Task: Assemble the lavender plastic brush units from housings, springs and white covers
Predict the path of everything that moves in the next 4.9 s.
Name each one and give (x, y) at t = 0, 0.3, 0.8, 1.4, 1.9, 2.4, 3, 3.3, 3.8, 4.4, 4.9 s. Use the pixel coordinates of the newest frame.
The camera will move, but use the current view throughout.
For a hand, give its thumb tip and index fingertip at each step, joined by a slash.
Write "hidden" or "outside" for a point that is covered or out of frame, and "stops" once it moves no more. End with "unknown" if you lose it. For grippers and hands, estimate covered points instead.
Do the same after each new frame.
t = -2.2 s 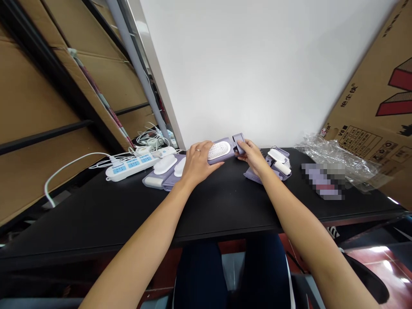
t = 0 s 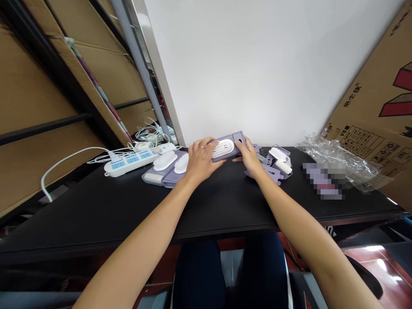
lavender brush unit with white cover: (220, 149) (221, 150) (217, 154) (216, 160) (215, 158) (218, 159) stops
lavender end cap: (239, 142) (238, 143) (231, 148) (226, 156) (220, 154) (221, 154) hidden hidden hidden hidden hidden
lavender slotted housing: (265, 173) (265, 173) (265, 173) (265, 173) (265, 173) (265, 173) (265, 173) (265, 173) (256, 173) (220, 146) (226, 157)
small white roller: (284, 167) (284, 167) (284, 167) (284, 167) (284, 167) (283, 166) (281, 166) (283, 162) (266, 159) (244, 156) (244, 156)
left hand: (222, 159)/(219, 143) (223, 160)/(219, 144) (223, 161)/(214, 146) (220, 164)/(212, 150) (219, 156)/(215, 146) (218, 154)/(219, 151) (222, 154)/(224, 153) (222, 155)/(224, 154) (224, 156)/(228, 156) (229, 158)/(214, 127) (228, 167)/(227, 140)
right hand: (235, 140)/(235, 134) (234, 140)/(232, 138) (264, 128)/(256, 134) (259, 145)/(256, 144) (245, 158)/(244, 153) (269, 153)/(268, 146) (280, 167)/(282, 162) (279, 163)/(281, 150) (254, 180)/(260, 170) (244, 143)/(242, 146) (242, 142)/(247, 145)

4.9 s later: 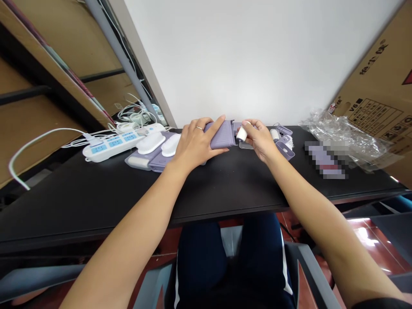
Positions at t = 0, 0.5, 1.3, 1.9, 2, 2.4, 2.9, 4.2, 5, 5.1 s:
lavender slotted housing: (220, 136) (220, 136) (219, 136) (213, 128) (210, 126) (213, 127) (214, 128) (224, 136) stops
small white roller: (242, 134) (239, 136) (235, 134) (226, 123) (222, 120) (226, 122) (227, 124) (239, 134) stops
clear plastic cap: (245, 145) (245, 145) (245, 145) (245, 145) (245, 145) (245, 145) (239, 149) (250, 136) (243, 132) (243, 132)
left hand: (225, 149)/(222, 117) (224, 149)/(224, 119) (221, 147)/(223, 120) (218, 140)/(212, 111) (215, 137)/(206, 108) (217, 139)/(209, 110) (218, 140)/(211, 111) (226, 147)/(226, 120) stops
right hand: (240, 119)/(246, 123) (234, 123)/(243, 126) (231, 129)/(231, 124) (245, 115)/(235, 119) (262, 105)/(249, 115) (249, 141)/(249, 139) (243, 146)/(241, 138) (244, 124)/(243, 128) (238, 124)/(247, 128) (237, 125)/(247, 129)

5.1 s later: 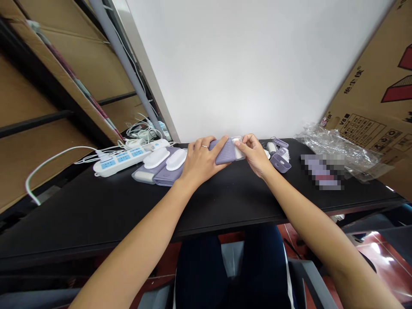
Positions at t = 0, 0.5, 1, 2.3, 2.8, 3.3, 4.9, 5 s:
lavender slotted housing: (223, 151) (221, 145) (218, 148) (214, 151) (213, 152) (209, 151) (231, 166) (237, 167)
small white roller: (237, 149) (228, 132) (212, 126) (208, 131) (213, 133) (213, 131) hidden hidden
clear plastic cap: (239, 149) (230, 135) (213, 127) (205, 132) (209, 133) (209, 132) hidden hidden
white oval brush cover: hidden hidden (256, 151) (226, 150) (221, 152) (217, 150) (235, 159) (240, 161)
left hand: (226, 160)/(225, 136) (230, 153)/(216, 128) (207, 133)/(223, 139) (212, 137)/(219, 135) (210, 135)/(223, 140) (206, 133)/(224, 138) (232, 153)/(230, 153) (232, 157)/(225, 150)
right hand: (235, 141)/(244, 143) (250, 127)/(247, 138) (257, 154)/(260, 153) (228, 147)/(228, 146) (224, 155)/(224, 141) (221, 167)/(221, 137) (277, 147)/(279, 146) (278, 146)/(280, 145)

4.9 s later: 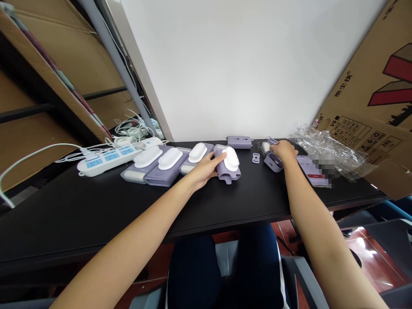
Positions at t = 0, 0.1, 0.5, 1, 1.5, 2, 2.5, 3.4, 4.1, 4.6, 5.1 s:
lavender slotted housing: (227, 165) (232, 166) (236, 167) stops
small lavender plate: (256, 158) (256, 158) (256, 158) (246, 154) (234, 150) (220, 144) (214, 140) (216, 143) stops
metal coil spring: (257, 145) (257, 145) (257, 145) (252, 144) (247, 143) (231, 141) (224, 142) stops
left hand: (227, 152)/(225, 152) (228, 156)/(220, 150) (224, 154)/(222, 148) (219, 146)/(220, 148) (221, 148)/(222, 149) (223, 146)/(224, 150) (216, 142)/(219, 143) (219, 146)/(220, 142) stops
right hand: (271, 147)/(273, 146) (273, 146)/(274, 145) (262, 150)/(261, 150) (251, 153)/(255, 147) (256, 154)/(253, 150) (229, 148)/(226, 143) (228, 149)/(228, 147) (225, 151)/(225, 151) stops

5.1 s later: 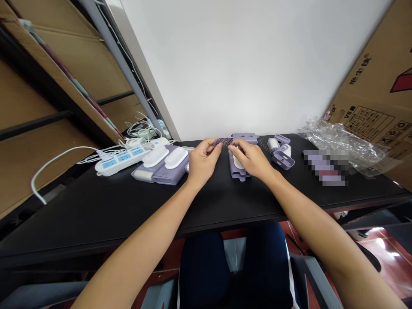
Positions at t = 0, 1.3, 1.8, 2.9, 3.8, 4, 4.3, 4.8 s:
left hand: (222, 144)/(222, 141) (222, 145)/(219, 132) (225, 149)/(224, 134) (221, 149)/(225, 138) stops

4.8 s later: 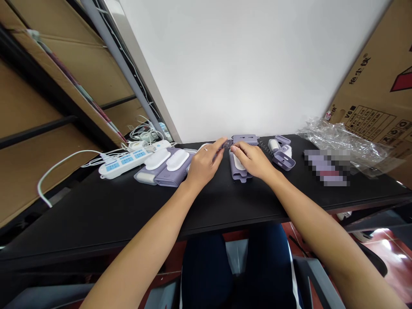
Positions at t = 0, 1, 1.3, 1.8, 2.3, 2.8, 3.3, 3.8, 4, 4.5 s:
metal coil spring: (230, 143) (231, 144) (231, 144) (231, 144) (231, 144) (231, 144) (231, 144) (237, 166) (237, 170) (239, 163)
right hand: (231, 147)/(231, 154) (231, 148)/(232, 152) (230, 149)/(234, 154) (231, 147)/(237, 155) (230, 148)/(236, 155) (230, 149)/(235, 155) (230, 149)/(235, 155) (229, 150)/(236, 161) (238, 142)/(239, 152) (237, 153)/(231, 143)

